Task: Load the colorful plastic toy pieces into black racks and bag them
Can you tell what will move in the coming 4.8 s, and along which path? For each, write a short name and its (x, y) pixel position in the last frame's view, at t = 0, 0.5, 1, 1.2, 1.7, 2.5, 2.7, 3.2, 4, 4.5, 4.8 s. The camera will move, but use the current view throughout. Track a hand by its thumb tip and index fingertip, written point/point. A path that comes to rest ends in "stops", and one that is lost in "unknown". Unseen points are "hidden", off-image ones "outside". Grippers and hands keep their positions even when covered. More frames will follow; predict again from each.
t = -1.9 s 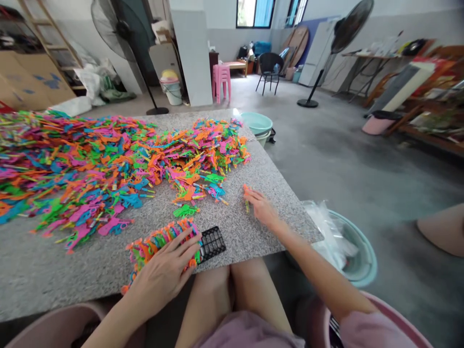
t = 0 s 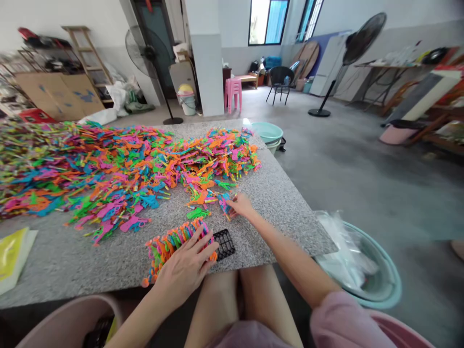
blue and pink toy pieces: (226, 204) (227, 198) (224, 224) (213, 232) (216, 230) (203, 226) stops
blue and orange toy pieces: hidden (226, 207) (226, 207) (226, 207) (226, 207) (223, 207) (233, 216) (222, 243) (208, 246) stops
orange and green toy pieces: hidden hidden hidden hidden hidden hidden hidden hidden hidden (230, 209) (221, 227)
left hand: (213, 259)/(218, 246) (209, 257)/(218, 247) (201, 264)/(213, 251) (202, 263)/(214, 252) (202, 263)/(214, 252) (208, 260)/(215, 251) (208, 260)/(215, 250) (207, 261)/(215, 248) (211, 258)/(219, 237) (202, 262)/(213, 244) (197, 265)/(211, 246)
right hand: (227, 200)/(230, 201) (237, 202)/(234, 201) (215, 236)/(212, 228) (214, 237)/(206, 228) (212, 238)/(206, 234) (225, 216)/(226, 215) (229, 232)/(229, 233) (219, 256)/(218, 252) (217, 232)/(215, 224) (229, 221)/(228, 220) (213, 236)/(210, 232)

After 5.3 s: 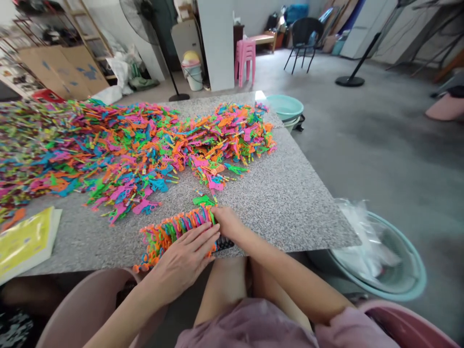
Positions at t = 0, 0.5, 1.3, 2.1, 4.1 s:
orange and green toy pieces: (212, 218) (197, 219) hidden hidden hidden
green toy pieces: (204, 200) (202, 203) (209, 230) (202, 235) (202, 235)
pink and blue toy pieces: (215, 185) (215, 185) (215, 185) (226, 189) hidden
left hand: (210, 252)/(222, 235) (199, 258)/(209, 243) (202, 238)/(207, 219) (198, 245)/(207, 232) (201, 240)/(205, 228)
right hand: (213, 223)/(211, 219) (194, 195)/(195, 199) (213, 237)/(211, 231) (228, 202)/(230, 202) (257, 200)/(259, 203)

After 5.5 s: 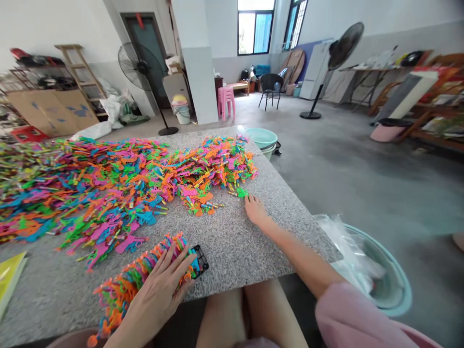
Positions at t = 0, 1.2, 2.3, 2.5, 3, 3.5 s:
green toy pieces: (241, 193) (201, 239) (187, 244) stops
orange and green toy pieces: hidden hidden (218, 204) (230, 237) (211, 255) (200, 262)
left hand: (190, 281)/(196, 256) (189, 290)/(199, 262) (199, 282)/(206, 259) (198, 288)/(204, 253) (200, 294)/(200, 244) (203, 281)/(201, 245)
right hand: (247, 209)/(243, 203) (200, 254)/(197, 250) (219, 220)/(221, 218) (216, 253)/(218, 252) (206, 269)/(206, 267) (205, 265)/(201, 263)

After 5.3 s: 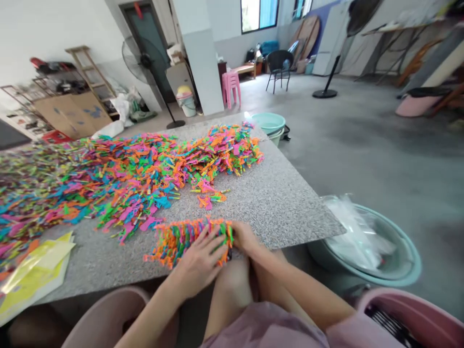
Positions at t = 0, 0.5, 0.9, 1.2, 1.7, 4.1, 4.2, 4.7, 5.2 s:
black plastic rack: (194, 245) (242, 220) (239, 223) (239, 223) (239, 223) (252, 262) (252, 261) (250, 268) (265, 292)
clear plastic bag: hidden (356, 224) (353, 224) (367, 241) (347, 292) (243, 197) (242, 197) (256, 210) (269, 232)
left hand: (224, 258)/(232, 246) (225, 251)/(242, 253) unknown
right hand: (229, 235)/(227, 236) (349, 247)/(347, 239) (337, 245)/(351, 248) (374, 252)/(378, 272) (368, 298)/(371, 290) (270, 213)/(266, 211) (269, 214)/(266, 213) (267, 227)/(266, 225) (276, 278)/(281, 286)

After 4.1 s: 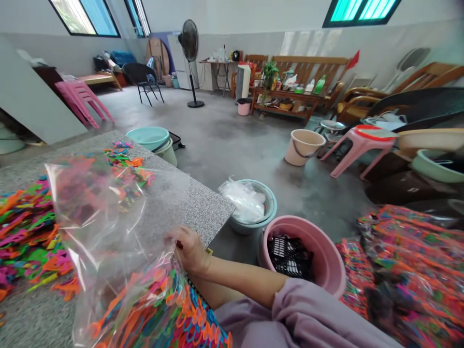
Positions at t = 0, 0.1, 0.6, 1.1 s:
black plastic rack: (163, 314) (163, 314) (167, 321) (192, 328)
clear plastic bag: (120, 251) (119, 251) (150, 250) (173, 263)
right hand: (167, 242)/(162, 244) (166, 244)/(162, 245) (173, 256)/(169, 257) (197, 301)/(204, 304)

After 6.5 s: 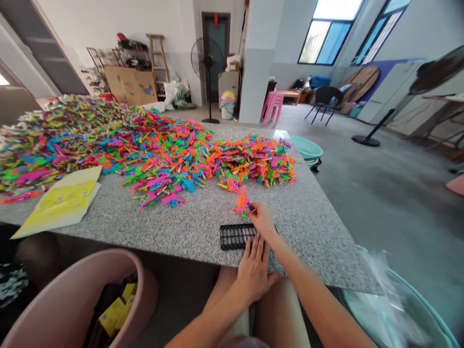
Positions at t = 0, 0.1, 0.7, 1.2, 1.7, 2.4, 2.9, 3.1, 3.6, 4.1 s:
pink and orange toy pieces: (242, 201) (250, 229) (235, 232) (220, 236) (228, 237) (222, 234) stops
orange and green toy pieces: hidden (246, 211) (246, 211) (246, 211) (246, 211) (233, 216) (222, 227) stops
pink and orange toy pieces: hidden hidden hidden hidden hidden (234, 185) (234, 185) (234, 183) (257, 197) hidden
left hand: (280, 276)/(267, 244) (279, 272)/(270, 242) (278, 272)/(268, 242) (280, 273)/(268, 242) (280, 272)/(268, 241) (281, 275)/(267, 243) (279, 274)/(270, 242) (281, 275)/(267, 241) (283, 275)/(268, 239) (248, 274)/(249, 254)
right hand: (245, 212)/(244, 213) (237, 228)/(237, 226) (238, 251)/(239, 237) (240, 257)/(239, 244) (241, 236)/(235, 226) (226, 227)/(224, 221) (226, 232)/(220, 222) (237, 198)/(237, 191) (266, 197)/(259, 191) unknown

